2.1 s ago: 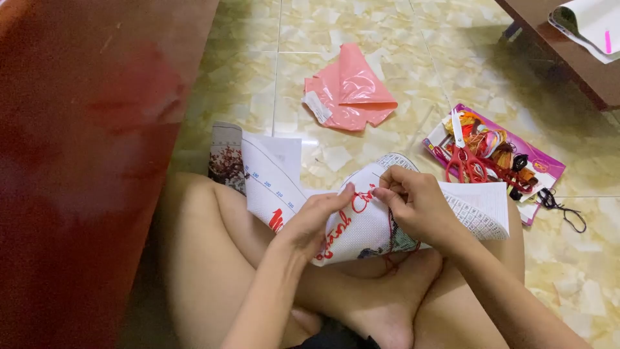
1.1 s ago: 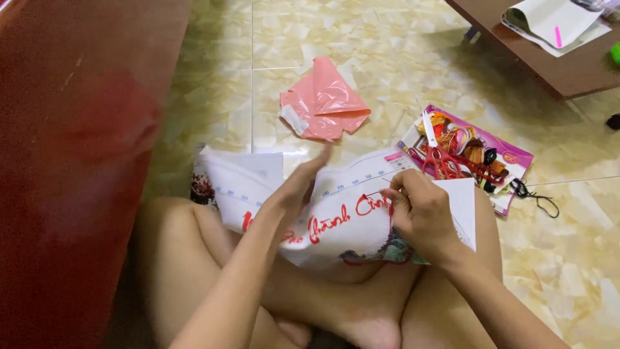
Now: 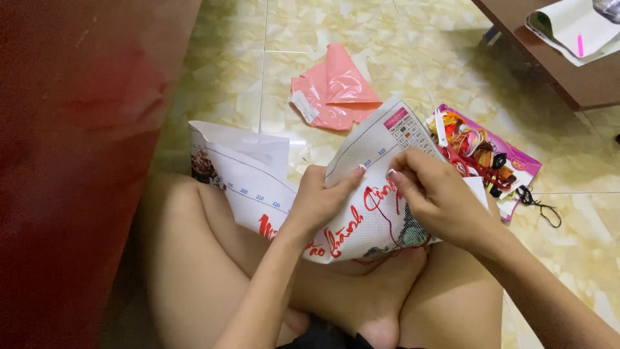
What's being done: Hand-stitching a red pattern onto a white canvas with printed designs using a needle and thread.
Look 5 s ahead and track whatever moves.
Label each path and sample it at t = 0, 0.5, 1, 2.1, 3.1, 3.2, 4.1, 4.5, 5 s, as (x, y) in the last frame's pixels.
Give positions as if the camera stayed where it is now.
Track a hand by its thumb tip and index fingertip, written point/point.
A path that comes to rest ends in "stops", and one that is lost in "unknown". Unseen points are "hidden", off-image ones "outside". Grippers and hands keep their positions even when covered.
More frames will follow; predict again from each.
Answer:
white printed cross-stitch canvas: (344, 199) (344, 201) (345, 202) (344, 212) (341, 217) (341, 217) (344, 217) (347, 215) (349, 211)
needle with red thread: (389, 176) (382, 181) (378, 186) (377, 195) (376, 205) (376, 205) (382, 204) (382, 202) (392, 188)
left hand: (361, 169)/(353, 192) (362, 169)/(353, 192) (365, 169)/(355, 192) (376, 213)/(370, 194) (372, 201)/(353, 190) (371, 201)/(350, 191) (374, 216)/(350, 189) (381, 216)/(357, 185) (375, 211)/(349, 182)
right hand: (396, 177)/(391, 180) (386, 176)/(388, 181) (382, 176)/(384, 185) (381, 187)/(384, 194) (378, 222)/(378, 209) (379, 213)/(379, 209) (381, 204)/(382, 205) (385, 201)/(383, 201) (397, 188)/(397, 185)

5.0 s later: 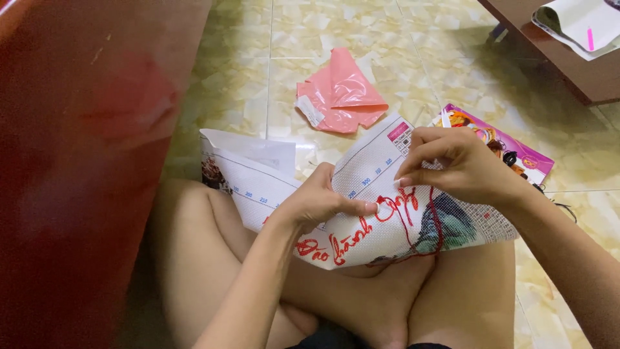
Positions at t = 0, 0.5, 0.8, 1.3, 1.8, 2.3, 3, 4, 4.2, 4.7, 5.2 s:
needle with red thread: (395, 185) (394, 178) (391, 192) (385, 186) (383, 188) (387, 187) (384, 191) (383, 190) (383, 191) (382, 191) (380, 197)
left hand: (379, 208)/(353, 181) (377, 205)/(365, 188) (369, 195)/(350, 181) (377, 185)/(350, 173) (373, 190)/(348, 177) (375, 196)/(348, 180) (371, 195)/(349, 180) (367, 198)/(347, 177) (367, 198)/(347, 177) (368, 197)/(348, 178) (372, 200)/(351, 182)
right hand: (401, 185)/(401, 182) (401, 178)/(400, 175) (402, 191)/(396, 191) (390, 179)/(393, 184) (389, 178)/(392, 185) (394, 177)/(395, 184) (389, 184)/(395, 192) (386, 183)/(393, 191) (387, 183)/(395, 192) (387, 182)/(391, 193) (393, 171)/(390, 196)

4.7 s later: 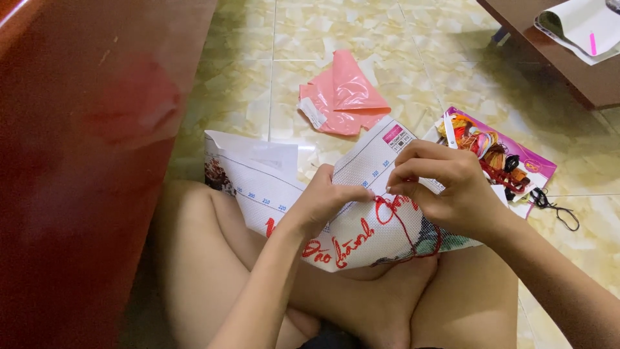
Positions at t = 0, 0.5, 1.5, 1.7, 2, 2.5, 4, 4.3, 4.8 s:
white printed cross-stitch canvas: (351, 210) (351, 213) (351, 198) (354, 196) (355, 196) (353, 195) (352, 189) stops
needle with red thread: (385, 192) (382, 198) (397, 203) (408, 247) (433, 211) (416, 209) (389, 180) stops
left hand: (370, 198)/(349, 179) (374, 200)/(352, 183) (368, 165)/(361, 180) (361, 168)/(362, 181) (363, 167)/(365, 180) (365, 166)/(367, 178) (363, 154)/(361, 174) stops
right hand: (390, 183)/(394, 194) (396, 171)/(392, 197) (401, 201)/(401, 209) (426, 251)/(420, 253) (445, 215)/(444, 219) (423, 213)/(422, 219) (399, 184)/(394, 179) (399, 182)/(393, 178) (400, 185)/(394, 184)

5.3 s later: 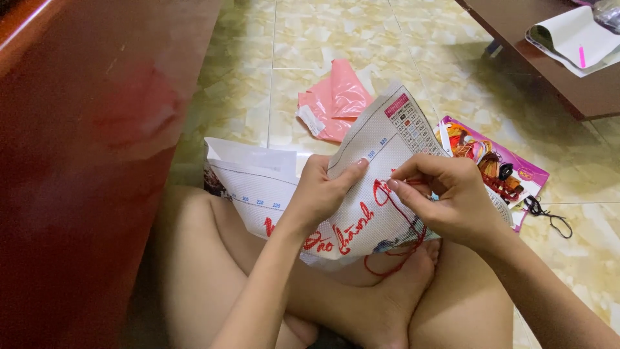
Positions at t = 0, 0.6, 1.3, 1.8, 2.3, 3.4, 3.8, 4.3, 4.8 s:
white printed cross-stitch canvas: (353, 194) (353, 192) (349, 208) (350, 207) (354, 216) (339, 209) (331, 191) (322, 189) (320, 190)
needle with red thread: (385, 184) (382, 185) (386, 192) (384, 189) (386, 201) (359, 220) (355, 197) (352, 194) (351, 193)
left hand: (361, 160)/(362, 180) (363, 160)/(363, 183) (386, 198)/(374, 194) (385, 196)/(377, 186) (378, 200)/(359, 188) (356, 228)/(304, 226) (348, 190)/(323, 202) (337, 189)/(336, 205) (339, 187)/(331, 209)
right hand: (397, 189)/(391, 185) (393, 188)/(390, 190) (394, 183)/(394, 190) (390, 180)/(393, 186) (388, 200)/(390, 199) (359, 222)/(357, 218) (356, 202)/(356, 196) (356, 197)/(355, 189) (359, 197)/(355, 189)

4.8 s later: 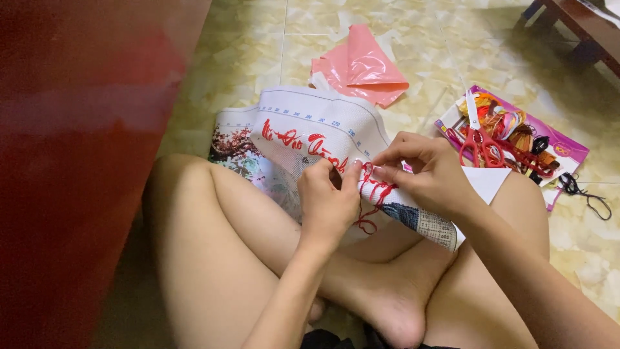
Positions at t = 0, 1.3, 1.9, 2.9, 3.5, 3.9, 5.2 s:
white printed cross-stitch canvas: (334, 165) (330, 155) (333, 154) (332, 155) (326, 152) (322, 155) (335, 157)
needle with red thread: (368, 169) (382, 160) (382, 158) (378, 164) (377, 163) (373, 168) (383, 177)
left hand: (355, 161)/(346, 185) (371, 153)/(361, 171) (374, 150)/(369, 170) (360, 148)/(351, 171) (359, 164)/(354, 173) (361, 163)/(365, 168) (378, 169)/(370, 177)
right hand: (377, 173)/(372, 163) (382, 164)/(381, 158) (380, 161)/(377, 158) (393, 145)/(386, 137) (376, 170)/(383, 147) (374, 152)/(373, 165) (395, 150)/(378, 172)

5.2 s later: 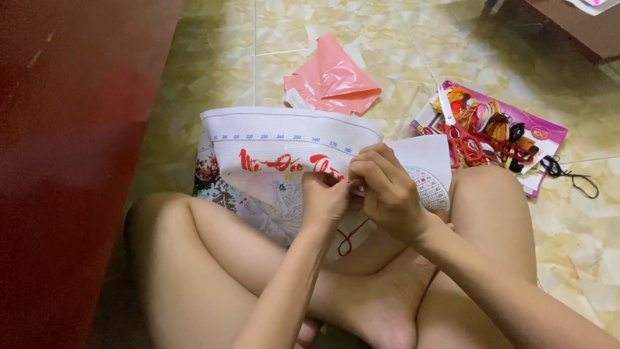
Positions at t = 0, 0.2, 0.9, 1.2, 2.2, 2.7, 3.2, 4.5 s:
white printed cross-stitch canvas: (310, 170) (309, 173) (298, 167) (290, 164) (269, 164) (230, 169) (211, 158) (278, 160)
needle with red thread: (353, 186) (352, 187) (444, 171) (417, 167) (499, 168) (548, 192) (583, 210) (363, 218)
left hand: (357, 175)/(350, 184) (355, 177)/(348, 189) (343, 147)/(339, 175) (333, 141)/(334, 154) (308, 136)/(304, 138) (254, 156)/(255, 181) (231, 161)/(222, 164) (322, 154)/(308, 148)
right hand: (360, 159)/(348, 181) (357, 162)/(345, 180) (463, 142)/(474, 141) (448, 132)/(438, 143) (524, 154)/(525, 154) unknown

